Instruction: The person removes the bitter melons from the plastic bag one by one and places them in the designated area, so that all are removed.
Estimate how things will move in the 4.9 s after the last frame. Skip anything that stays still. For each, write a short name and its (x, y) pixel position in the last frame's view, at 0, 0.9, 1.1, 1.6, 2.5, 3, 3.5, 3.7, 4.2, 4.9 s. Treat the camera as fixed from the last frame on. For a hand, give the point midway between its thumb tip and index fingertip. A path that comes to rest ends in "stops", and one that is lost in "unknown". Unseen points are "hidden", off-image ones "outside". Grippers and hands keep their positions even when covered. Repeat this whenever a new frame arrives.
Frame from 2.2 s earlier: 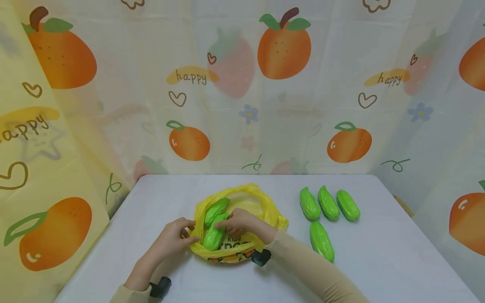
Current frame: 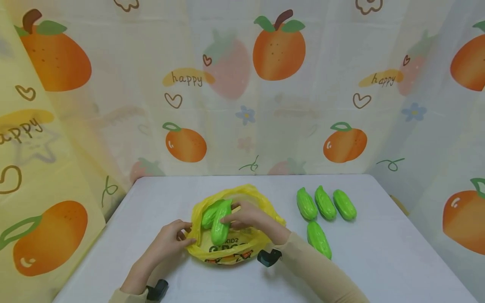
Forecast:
green bitter melon: (221, 223) (233, 218) (238, 216) (248, 214) (274, 213) (291, 211) (307, 211) (311, 212) (324, 216) (335, 224)
right hand: (222, 215) (232, 210) (237, 209) (247, 207) (273, 205) (289, 203) (304, 203) (309, 204) (319, 208) (330, 215)

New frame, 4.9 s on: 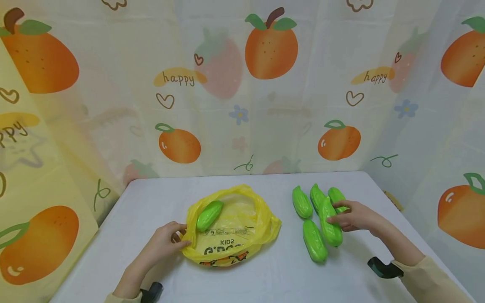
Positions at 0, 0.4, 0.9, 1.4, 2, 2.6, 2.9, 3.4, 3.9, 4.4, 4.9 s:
green bitter melon: (330, 222) (334, 227) (337, 235) (336, 240) stops
right hand: (325, 213) (329, 218) (332, 224) (331, 230) (329, 231) (329, 230) (329, 231) (330, 231) (331, 230) (336, 221) (330, 202)

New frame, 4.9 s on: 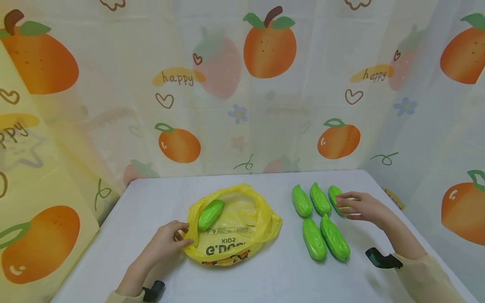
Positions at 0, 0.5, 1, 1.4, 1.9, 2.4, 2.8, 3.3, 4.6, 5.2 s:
right hand: (330, 200) (310, 191) (295, 188) (281, 189) (263, 190) (243, 191) (230, 195) (221, 201) (206, 213) (203, 217)

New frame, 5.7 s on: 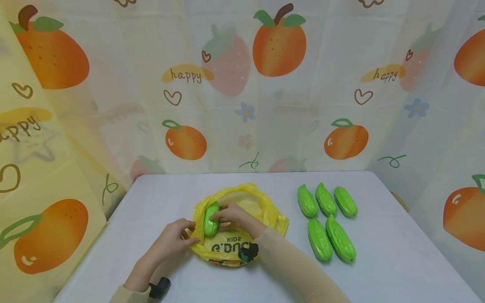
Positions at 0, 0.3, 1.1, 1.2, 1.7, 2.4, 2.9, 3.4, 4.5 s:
green bitter melon: (211, 219) (211, 220) (209, 219) (210, 220) (214, 219) (222, 216) (227, 214) (236, 210) (264, 204)
right hand: (207, 215) (206, 217) (207, 215) (207, 215) (212, 218) (220, 215) (224, 211) (232, 207) (261, 200)

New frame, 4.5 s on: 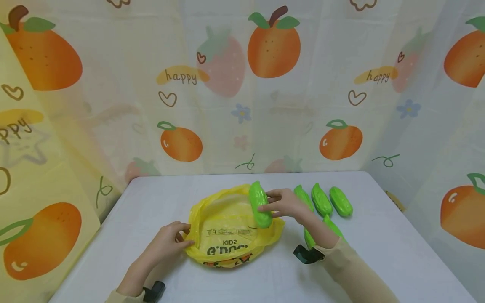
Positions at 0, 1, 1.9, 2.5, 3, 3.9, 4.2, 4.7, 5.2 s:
green bitter melon: (260, 205) (289, 202) (324, 209) (342, 215) (353, 226) (356, 238) (356, 240) (355, 240) hidden
right hand: (257, 201) (287, 198) (321, 206) (337, 213) (348, 221) (350, 231) stops

